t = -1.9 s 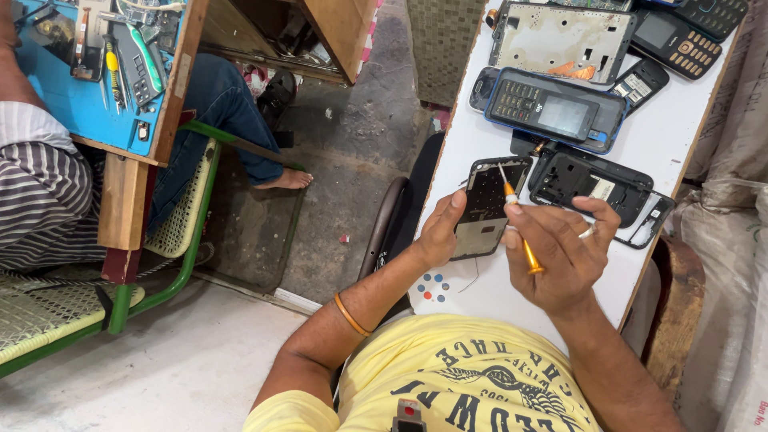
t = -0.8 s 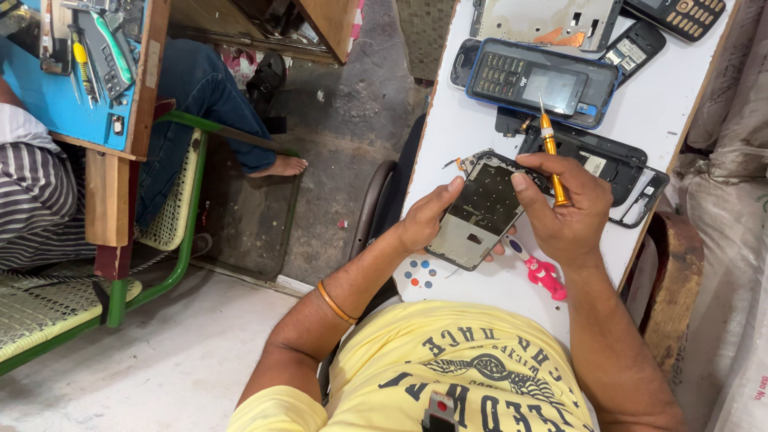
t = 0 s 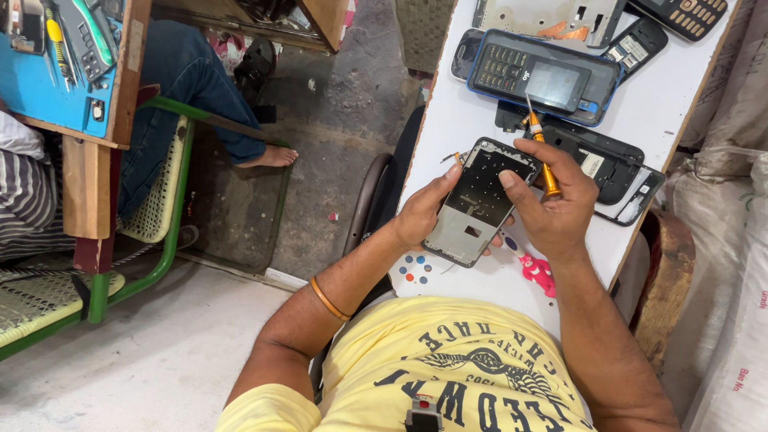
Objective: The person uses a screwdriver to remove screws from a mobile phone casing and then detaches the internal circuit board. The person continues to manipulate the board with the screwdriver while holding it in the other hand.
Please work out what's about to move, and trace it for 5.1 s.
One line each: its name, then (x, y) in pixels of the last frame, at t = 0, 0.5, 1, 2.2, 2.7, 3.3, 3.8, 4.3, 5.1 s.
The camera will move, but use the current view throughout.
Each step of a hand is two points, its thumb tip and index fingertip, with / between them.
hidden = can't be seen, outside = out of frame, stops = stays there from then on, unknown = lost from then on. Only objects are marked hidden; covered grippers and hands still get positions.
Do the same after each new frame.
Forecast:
orange precision screwdriver: (540, 146) (556, 143) (559, 142) (543, 150) (567, 146) (613, 351) (579, 243) (561, 186) (528, 196)
black and silver smartphone frame: (480, 202) (465, 182) (455, 170) (462, 170) (465, 169) (457, 169) (453, 164) (430, 151) (443, 149)
left hand: (452, 164)/(502, 178) (428, 148)/(492, 156) (414, 143)/(480, 147) (424, 143)/(486, 150) (425, 142)/(490, 147) (416, 142)/(484, 147) (408, 141)/(480, 149) (381, 133)/(468, 144) (397, 131)/(471, 130)
right hand: (505, 175)/(522, 145) (518, 167)/(536, 134) (522, 169)/(535, 148) (510, 172)/(517, 156) (526, 175)/(541, 158) (545, 421)/outside (553, 403)/(575, 397) (515, 206)/(527, 201) (498, 218)/(507, 209)

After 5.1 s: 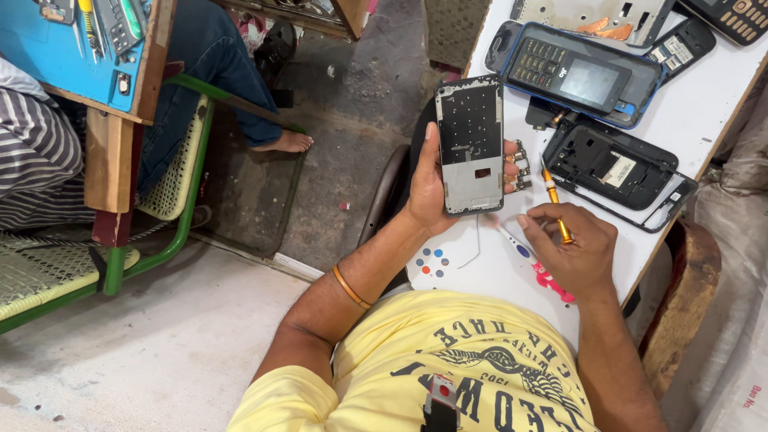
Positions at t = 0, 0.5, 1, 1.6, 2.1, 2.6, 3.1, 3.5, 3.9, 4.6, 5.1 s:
orange precision screwdriver: (554, 199) (577, 192) (593, 191) (608, 179) (613, 186) (603, 193) (570, 224) (586, 224) (621, 184) (612, 188) (610, 185)
left hand: (426, 126)/(501, 129) (428, 126)/(504, 131) (429, 128)/(503, 134) (424, 128)/(503, 140) (426, 128)/(502, 137) (424, 128)/(503, 138) (425, 129)/(502, 138) (423, 129)/(501, 137) (422, 128)/(509, 149) (424, 127)/(508, 150) (422, 128)/(503, 145)
right hand: (523, 220)/(532, 211) (539, 210)/(552, 206) (566, 211)/(571, 210) (620, 213)/(620, 210) (607, 217)/(617, 212) (574, 241)/(603, 216) (528, 230)/(550, 244) (542, 228)/(563, 241) (634, 219)/(640, 229) (610, 226)/(627, 231) (614, 223)/(629, 225)

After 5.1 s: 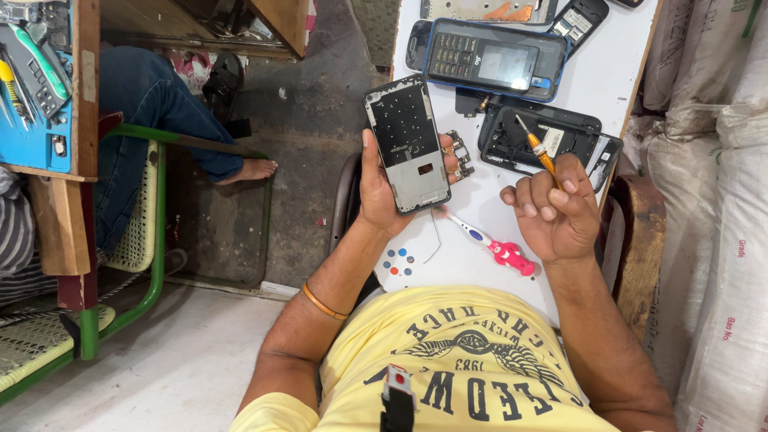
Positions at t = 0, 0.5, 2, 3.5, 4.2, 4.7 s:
orange precision screwdriver: (545, 158) (538, 182) (516, 121) (677, 92) (600, 122) (502, 201)
black and silver smartphone frame: (407, 145) (399, 148) (401, 147) (435, 128) (404, 117) (419, 123)
small circuit board with copper patches: (460, 156) (460, 156) (474, 150) (572, 128) (523, 153) (463, 231)
left hand: (359, 135)/(440, 137) (368, 136)/(438, 126) (422, 145)/(382, 85) (472, 158)/(473, 129) (463, 161)/(475, 133) (457, 166)/(466, 138)
right hand: (554, 193)/(569, 192) (575, 182)/(536, 169) (490, 164)/(500, 126) (599, 130)/(661, 82) (545, 153)/(582, 106) (475, 230)/(481, 196)

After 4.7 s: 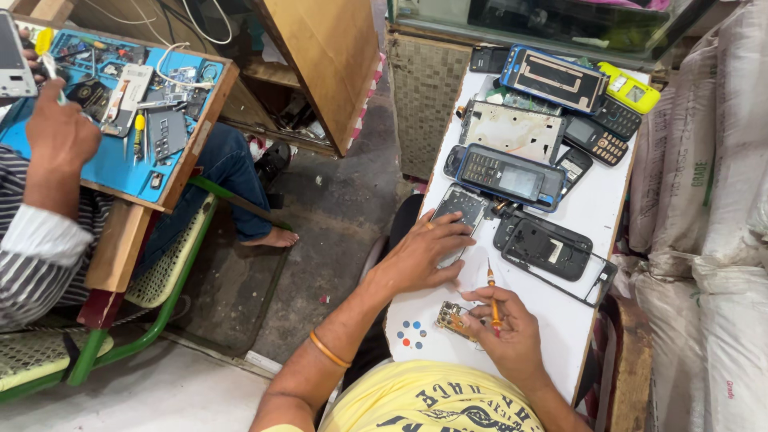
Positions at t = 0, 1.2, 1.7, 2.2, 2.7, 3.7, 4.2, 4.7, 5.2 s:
orange precision screwdriver: (493, 300) (523, 223) (519, 225) (532, 224) (522, 225) (510, 227) (507, 230) stops
black and silver smartphone frame: (454, 223) (465, 249) stops
small circuit board with copper patches: (458, 320) (475, 256) (468, 240) (478, 252) (467, 225) (471, 220) (471, 222) stops
left hand: (460, 265)/(470, 244) (454, 241)/(492, 254) (470, 257)/(478, 248) (450, 232)/(474, 261) (452, 226)/(453, 230) (468, 247)/(461, 229) (466, 244)/(461, 228) (465, 247)/(459, 227) (467, 252)/(462, 225)
right hand: (468, 322)/(476, 293) (492, 249)/(513, 217) (491, 250)/(509, 221) (499, 251)/(522, 219) (494, 249)/(510, 219) (491, 243)/(498, 225) (489, 246)/(497, 230) (487, 247)/(496, 234) (489, 249)/(499, 238)

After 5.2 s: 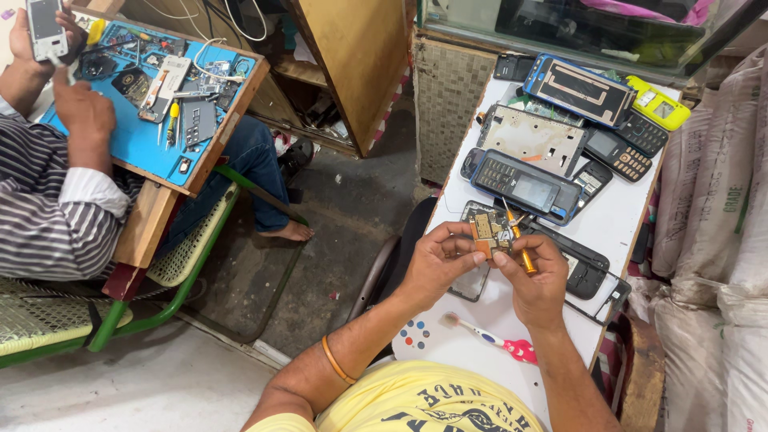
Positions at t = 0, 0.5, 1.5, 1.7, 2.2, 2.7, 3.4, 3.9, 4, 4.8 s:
small circuit board with copper patches: (491, 233) (499, 268) (489, 242) (490, 241) (495, 238) (502, 234) (494, 236) (490, 240) (490, 240) (482, 244)
left hand: (480, 259)/(477, 232) (476, 284)/(492, 251) (471, 253)/(471, 256) (472, 253)/(473, 257) (472, 252)/(475, 252) (465, 239)/(478, 241) (478, 253)/(479, 249) (475, 254)/(472, 256) (475, 254)/(474, 255) (468, 249)/(466, 253)
right hand: (503, 258)/(514, 248) (504, 263)/(512, 232) (507, 251)/(507, 234) (508, 250)/(509, 235) (512, 247)/(515, 234) (519, 242)/(525, 230) (510, 248)/(514, 236) (506, 249)/(509, 236) (505, 249)/(508, 236) (495, 256)/(497, 242)

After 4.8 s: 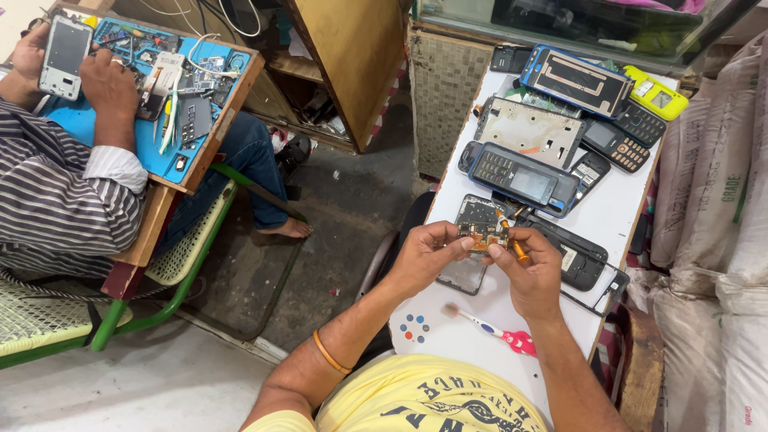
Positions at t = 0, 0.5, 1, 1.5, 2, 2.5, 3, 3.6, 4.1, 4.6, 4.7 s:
orange precision screwdriver: (512, 240) (513, 239) (509, 239) (509, 240) (524, 238) (524, 239) (516, 239) (518, 237) (516, 236) (494, 244) (483, 246)
small circuit board with copper patches: (482, 238) (482, 239) (479, 240) (479, 243) (488, 237) (487, 231) (480, 236) (483, 235) (481, 234) (445, 199) (446, 200)
left hand: (468, 242)/(466, 247) (471, 251)/(477, 246) (469, 248)/(473, 248) (461, 238)/(467, 234) (465, 228)/(476, 226) (460, 223)/(468, 224) (461, 234)/(470, 230) (463, 237)/(472, 239) (466, 241)/(469, 242) (434, 208)/(441, 206) (435, 209)/(441, 207)
right hand: (496, 250)/(498, 235) (496, 249)/(500, 236) (493, 252)/(496, 239) (493, 252)/(497, 239) (511, 241)/(511, 233) (513, 238)/(511, 233) (504, 237)/(502, 233) (506, 236)/(504, 231) (506, 239)/(502, 230) (492, 250)/(493, 229) (482, 254)/(481, 235)

